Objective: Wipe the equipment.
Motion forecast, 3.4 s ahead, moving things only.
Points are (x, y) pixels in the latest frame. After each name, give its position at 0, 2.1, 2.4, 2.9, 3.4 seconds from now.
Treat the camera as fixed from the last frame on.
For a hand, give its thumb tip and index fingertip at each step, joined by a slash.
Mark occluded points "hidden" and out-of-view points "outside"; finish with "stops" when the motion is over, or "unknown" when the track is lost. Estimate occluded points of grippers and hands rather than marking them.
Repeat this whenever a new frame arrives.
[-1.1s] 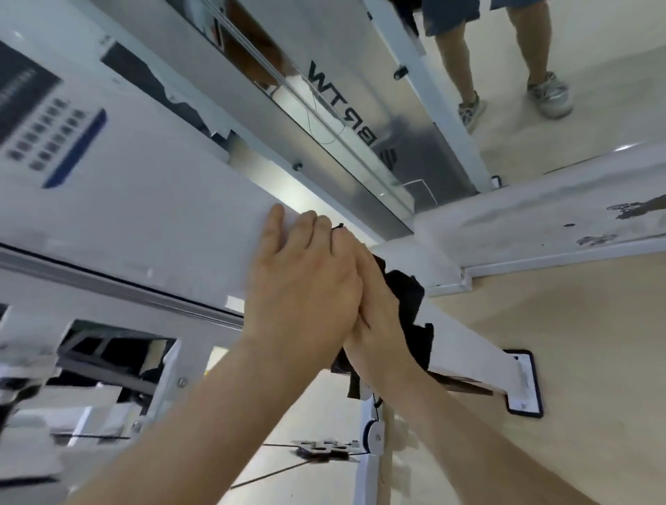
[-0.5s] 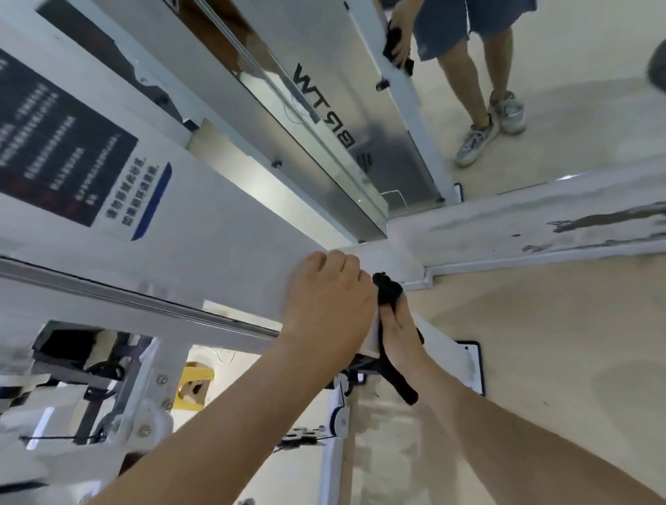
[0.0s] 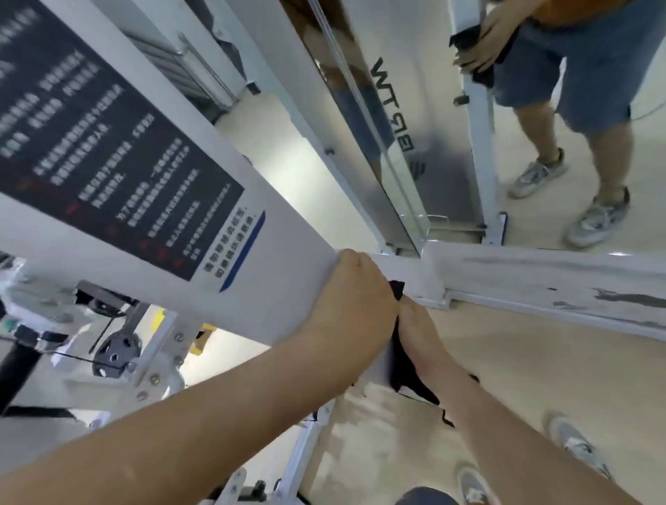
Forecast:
black cleaning cloth: (403, 359) (300, 207) (289, 165) (185, 154) outside
left hand: (369, 293)/(361, 287) (296, 189)/(290, 214) (154, 12)/(157, 52) outside unknown
right hand: (392, 303)/(383, 317) (292, 239)/(267, 228) (176, 98)/(154, 106) (49, 86)/(53, 99) unknown

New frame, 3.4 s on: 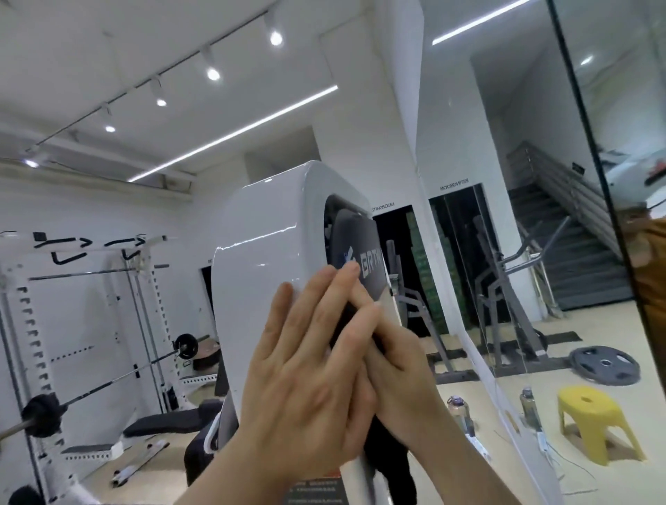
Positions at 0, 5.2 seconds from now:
left hand: (362, 355)/(371, 300) outside
right hand: (342, 321)/(327, 277) outside

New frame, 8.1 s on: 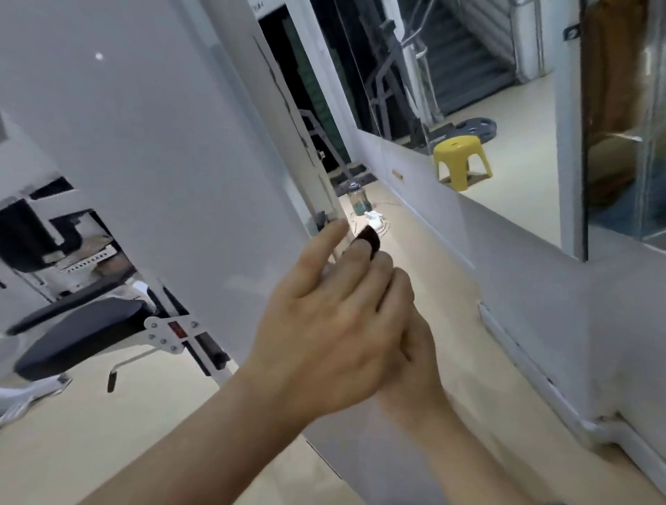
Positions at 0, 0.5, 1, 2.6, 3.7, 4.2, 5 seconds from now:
black cleaning cloth: hidden hidden (390, 324) (474, 501) outside (467, 493) (465, 483)

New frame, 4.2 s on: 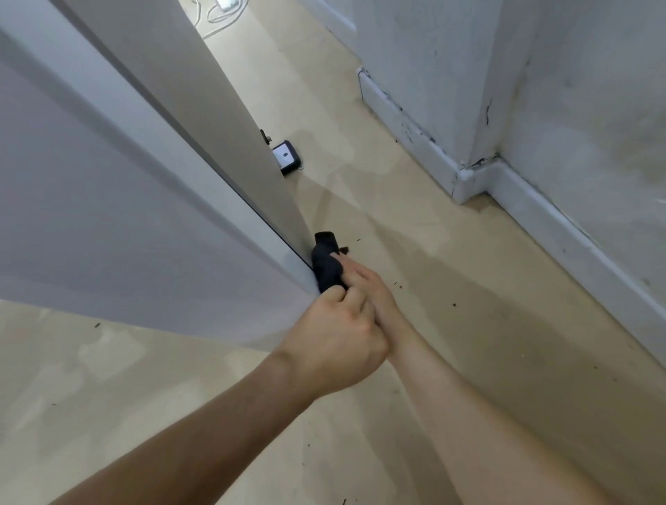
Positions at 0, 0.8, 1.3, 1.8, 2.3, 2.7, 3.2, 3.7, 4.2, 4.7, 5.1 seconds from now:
black cleaning cloth: (328, 262) (329, 255) (359, 341) (293, 389) (367, 384) hidden hidden hidden hidden hidden hidden
left hand: (355, 333)/(346, 342) (359, 309)/(352, 293) (253, 430)/(273, 413) (282, 433)/(278, 386) (311, 364)/(321, 368) unknown
right hand: (328, 260)/(324, 278) (335, 309)/(333, 295) (354, 368)/(370, 337) (319, 405)/(307, 357) (321, 309)/(329, 316) unknown

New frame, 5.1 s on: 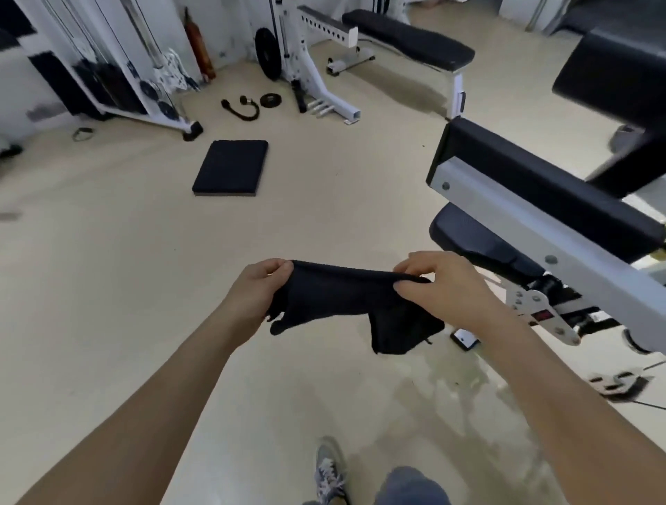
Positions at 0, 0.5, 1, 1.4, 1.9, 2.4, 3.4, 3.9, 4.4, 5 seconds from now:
black cleaning cloth: (359, 299) (335, 163) (376, 130) (402, 159) (412, 211) (425, 229) (462, 267) (425, 268) (454, 279) (488, 293)
left hand: (290, 264)/(302, 282) (313, 129)/(321, 130) (363, 129)/(374, 124) (408, 158)/(406, 151) (415, 212)/(427, 230) (428, 219)/(428, 227) (444, 257)/(453, 265) (441, 274)/(450, 272) (448, 273)/(449, 275) (472, 286)/(484, 297)
right hand: (397, 285)/(394, 291) (356, 174)/(345, 181) (385, 136)/(380, 128) (414, 160)/(415, 157) (416, 216)/(422, 215) (419, 235)/(428, 235) (456, 266)/(465, 265) (443, 272)/(437, 268) (460, 277)/(462, 275) (484, 290)/(490, 289)

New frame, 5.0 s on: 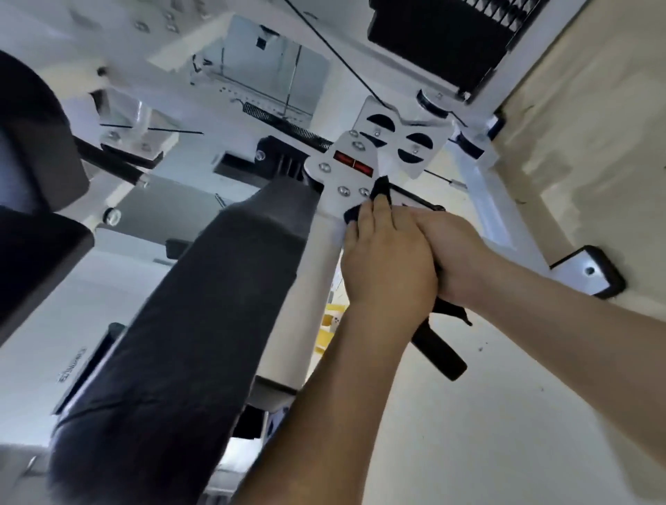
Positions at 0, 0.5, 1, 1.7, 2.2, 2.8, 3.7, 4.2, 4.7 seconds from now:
black cleaning cloth: (379, 196) (333, 209) (341, 225) (366, 252) (363, 244) (388, 209) (385, 186) (341, 198) (352, 184)
left hand: (410, 245)/(394, 193) (399, 261)/(364, 206) (374, 286)/(339, 217) (361, 300)/(335, 228) (352, 298)/(357, 228) (383, 202)/(365, 170) (382, 215)/(384, 179) (357, 266)/(334, 200) (390, 221)/(372, 170)
right hand: (389, 219)/(375, 216) (347, 225)/(327, 197) (361, 260)/(337, 219) (378, 320)/(359, 261) (392, 308)/(373, 263) (431, 249)/(409, 203) (420, 235)/(400, 190) (371, 257)/(338, 215) (415, 259)/(393, 198)

